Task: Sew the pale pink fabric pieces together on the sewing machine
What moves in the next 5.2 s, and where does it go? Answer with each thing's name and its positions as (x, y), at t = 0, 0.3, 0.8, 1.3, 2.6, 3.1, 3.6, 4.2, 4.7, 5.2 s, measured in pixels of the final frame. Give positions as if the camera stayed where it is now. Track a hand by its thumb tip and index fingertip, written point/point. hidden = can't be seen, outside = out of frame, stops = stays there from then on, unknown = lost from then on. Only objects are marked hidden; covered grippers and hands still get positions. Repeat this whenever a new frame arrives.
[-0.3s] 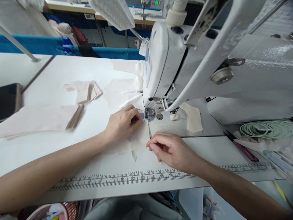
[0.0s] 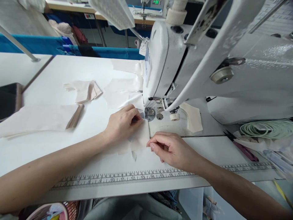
pale pink layered fabric panel: (136, 138) (136, 138) (137, 140) (138, 142) (143, 132) (144, 130) (144, 129) (144, 129) (143, 125) (144, 125)
left hand: (139, 119)/(138, 120) (139, 119)/(138, 120) (139, 119)/(138, 120) (143, 134)/(145, 128) (143, 132)/(146, 121) (143, 132)/(144, 122) (142, 130)/(145, 119) (142, 131)/(146, 119) (140, 139)/(143, 137) (141, 131)/(143, 129)
right hand: (151, 144)/(149, 150) (153, 137)/(149, 136) (148, 136)/(146, 126) (149, 136)/(147, 129) (149, 128)/(146, 119) (149, 127)/(147, 119) (151, 125)/(149, 118) (160, 112)/(163, 117) (154, 136)/(153, 134) (154, 138)/(151, 136)

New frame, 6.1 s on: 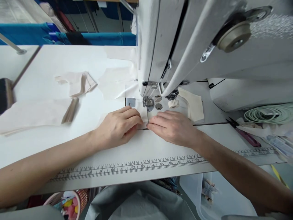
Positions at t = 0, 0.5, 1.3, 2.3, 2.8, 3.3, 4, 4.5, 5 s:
left hand: (137, 123)/(141, 126) (142, 126)/(143, 126) (140, 128)/(142, 128) (141, 128)/(144, 127) (143, 131)/(144, 129) (143, 127)/(146, 124) stops
right hand: (152, 124)/(149, 126) (151, 124)/(149, 126) (158, 132)/(153, 131) (156, 134)/(150, 131) (156, 133)/(150, 128) (154, 133)/(149, 128) (153, 133)/(149, 128) (153, 133)/(149, 130) (154, 133)/(148, 130)

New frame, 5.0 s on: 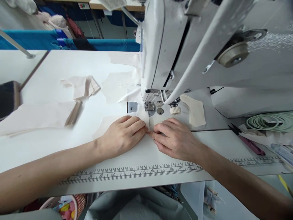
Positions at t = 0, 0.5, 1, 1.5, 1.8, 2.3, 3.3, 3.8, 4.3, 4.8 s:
pale pink layered fabric panel: (143, 119) (143, 118) (142, 117) (141, 115) (139, 110) (133, 103) (136, 105) (136, 106) (134, 106) (133, 108)
left hand: (144, 131)/(146, 131) (144, 132)/(144, 131) (144, 132)/(145, 132) (144, 131)/(144, 132) (143, 126)/(145, 125) (143, 119)/(146, 117) (140, 120)/(144, 119) (140, 121)/(144, 120) (141, 123)/(144, 121) (142, 129)/(145, 124)
right hand: (155, 138)/(150, 135) (155, 138)/(150, 135) (156, 137)/(148, 132) (155, 137)/(147, 132) (154, 132)/(146, 127) (154, 125)/(146, 120) (156, 128)/(148, 123) (157, 127)/(150, 125) (154, 128)/(148, 124) (154, 128)/(148, 124)

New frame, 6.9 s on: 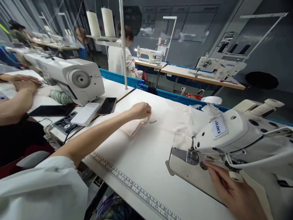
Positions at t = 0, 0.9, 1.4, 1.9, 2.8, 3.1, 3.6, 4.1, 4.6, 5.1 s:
small pale pink fabric piece: (146, 119) (178, 193) (173, 171) (180, 174) (182, 172) (183, 169) (183, 171) (184, 172) (183, 172) (182, 167)
long pale pink fabric piece: (130, 128) (130, 128) (130, 128) (130, 128) (130, 128) (130, 128) (130, 126) (145, 161) (141, 167) (139, 167)
left hand: (150, 115)/(151, 117) (169, 173)/(174, 175) (166, 191)/(166, 180) (174, 180)/(177, 165) (176, 176)/(178, 166) (164, 166)/(167, 160) (130, 126)/(127, 128) (144, 185)/(154, 170) (139, 213)/(153, 189) (138, 210)/(152, 192)

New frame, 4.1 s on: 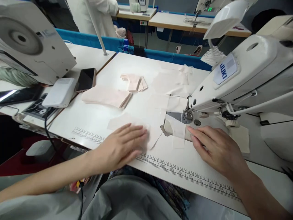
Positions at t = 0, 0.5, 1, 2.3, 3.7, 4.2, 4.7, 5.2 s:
long pale pink fabric piece: (137, 130) (135, 136) (134, 137) (129, 137) (108, 134) (109, 133) (111, 133) (117, 138)
left hand: (140, 149)/(148, 136) (139, 170)/(149, 151) (138, 168)/(148, 153) (147, 175)/(153, 156) (112, 155)/(113, 137) (111, 155)/(112, 137) (110, 151)/(112, 135) (127, 175)/(132, 154)
right hand: (194, 138)/(186, 128) (188, 146)/(178, 138) (189, 147)/(178, 139) (170, 150)/(159, 145) (127, 134)/(117, 124) (131, 131)/(118, 123) (130, 131)/(117, 123) (141, 127)/(125, 120)

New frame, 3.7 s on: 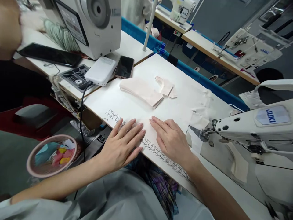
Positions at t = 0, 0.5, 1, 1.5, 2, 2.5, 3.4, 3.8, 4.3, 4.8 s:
small pale pink fabric piece: (195, 141) (195, 141) (195, 141) (195, 141) (195, 141) (195, 141) (195, 141) (195, 141) (201, 146) (198, 144)
long pale pink fabric piece: (146, 127) (149, 127) (148, 127) (157, 133) (158, 133) (150, 129) (163, 144) (173, 158) (195, 145) (197, 144)
left hand: (141, 146)/(147, 131) (141, 146)/(147, 131) (140, 142)/(146, 129) (156, 169)/(163, 152) (152, 157)/(160, 141) (142, 145)/(145, 131) (160, 167)/(169, 165) (175, 155)/(173, 156) (207, 141)/(204, 143) (204, 137)/(200, 139)
right hand: (158, 133)/(151, 120) (161, 131)/(153, 119) (160, 130)/(150, 119) (179, 132)/(169, 121) (178, 140)/(166, 129) (161, 132)/(153, 124) (205, 175)/(194, 169) (190, 184)/(176, 173) (209, 168)/(196, 156) (207, 160)/(195, 153)

